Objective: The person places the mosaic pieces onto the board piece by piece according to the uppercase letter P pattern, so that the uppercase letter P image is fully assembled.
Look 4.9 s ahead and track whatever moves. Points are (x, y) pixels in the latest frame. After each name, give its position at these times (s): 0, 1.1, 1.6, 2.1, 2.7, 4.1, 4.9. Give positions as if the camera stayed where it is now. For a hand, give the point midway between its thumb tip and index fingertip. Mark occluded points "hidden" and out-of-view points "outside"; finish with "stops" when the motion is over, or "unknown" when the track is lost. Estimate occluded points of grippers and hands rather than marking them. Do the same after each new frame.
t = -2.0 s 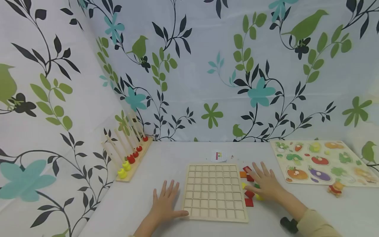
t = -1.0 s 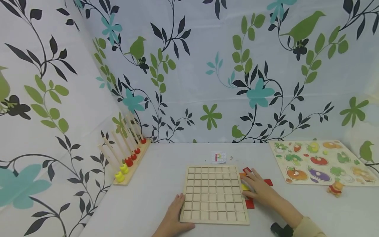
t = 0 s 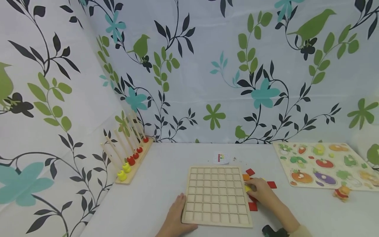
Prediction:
yellow square mosaic tile: (248, 189) (236, 174) (223, 173) (222, 175) stops
right hand: (242, 188) (230, 173) (218, 173) (217, 175) (217, 174) (245, 169) (243, 177)

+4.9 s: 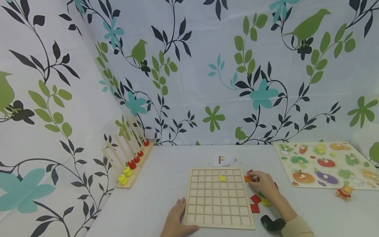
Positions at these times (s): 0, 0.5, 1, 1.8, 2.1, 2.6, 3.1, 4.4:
orange square mosaic tile: (248, 178) (248, 179) (248, 180) (244, 177) (233, 172) (218, 172) (215, 176) (216, 178)
right hand: (244, 178) (245, 178) (244, 179) (240, 176) (229, 171) (215, 172) (210, 176) (211, 176)

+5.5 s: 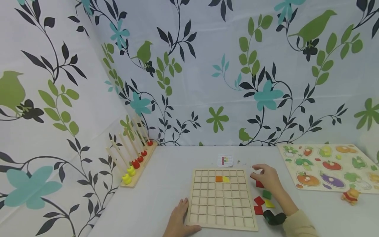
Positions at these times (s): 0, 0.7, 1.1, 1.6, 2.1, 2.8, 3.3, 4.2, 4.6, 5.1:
red square mosaic tile: (253, 176) (255, 175) (254, 175) (247, 171) (228, 166) (214, 172) (211, 175) (211, 178) stops
right hand: (248, 170) (252, 176) (251, 176) (244, 170) (226, 166) (211, 171) (208, 174) (208, 178) (210, 174) (218, 173)

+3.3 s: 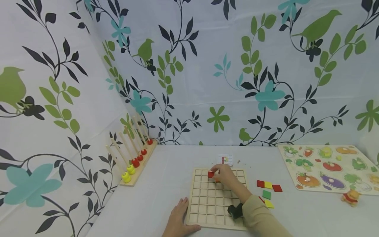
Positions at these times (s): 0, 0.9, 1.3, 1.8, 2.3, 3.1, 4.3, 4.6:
right hand: (208, 174) (208, 178) (210, 174) (218, 172) (228, 176) (245, 175) (253, 182) (254, 184)

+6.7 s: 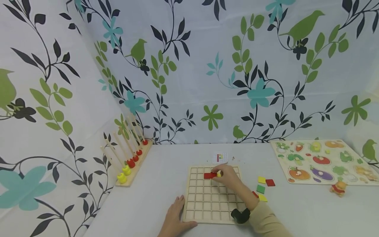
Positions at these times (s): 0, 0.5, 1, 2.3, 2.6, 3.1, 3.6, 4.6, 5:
red square mosaic tile: (213, 175) (207, 178) (207, 181) stops
right hand: (209, 175) (202, 178) (202, 180) (205, 179) (207, 177) (221, 169) (237, 167) (245, 184) (246, 192)

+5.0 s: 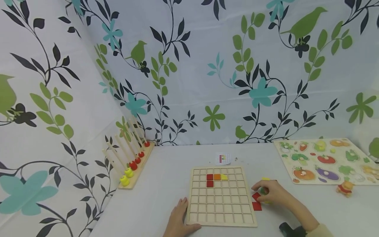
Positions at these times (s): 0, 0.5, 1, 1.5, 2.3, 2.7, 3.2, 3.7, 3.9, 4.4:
red square mosaic tile: (256, 196) (257, 196) (256, 196) (256, 195) (251, 185) (240, 183) (224, 183) (213, 187) (211, 187) (210, 189)
right hand: (249, 193) (251, 197) (251, 197) (252, 196) (246, 185) (235, 183) (220, 184) (210, 186) (208, 187) (206, 189)

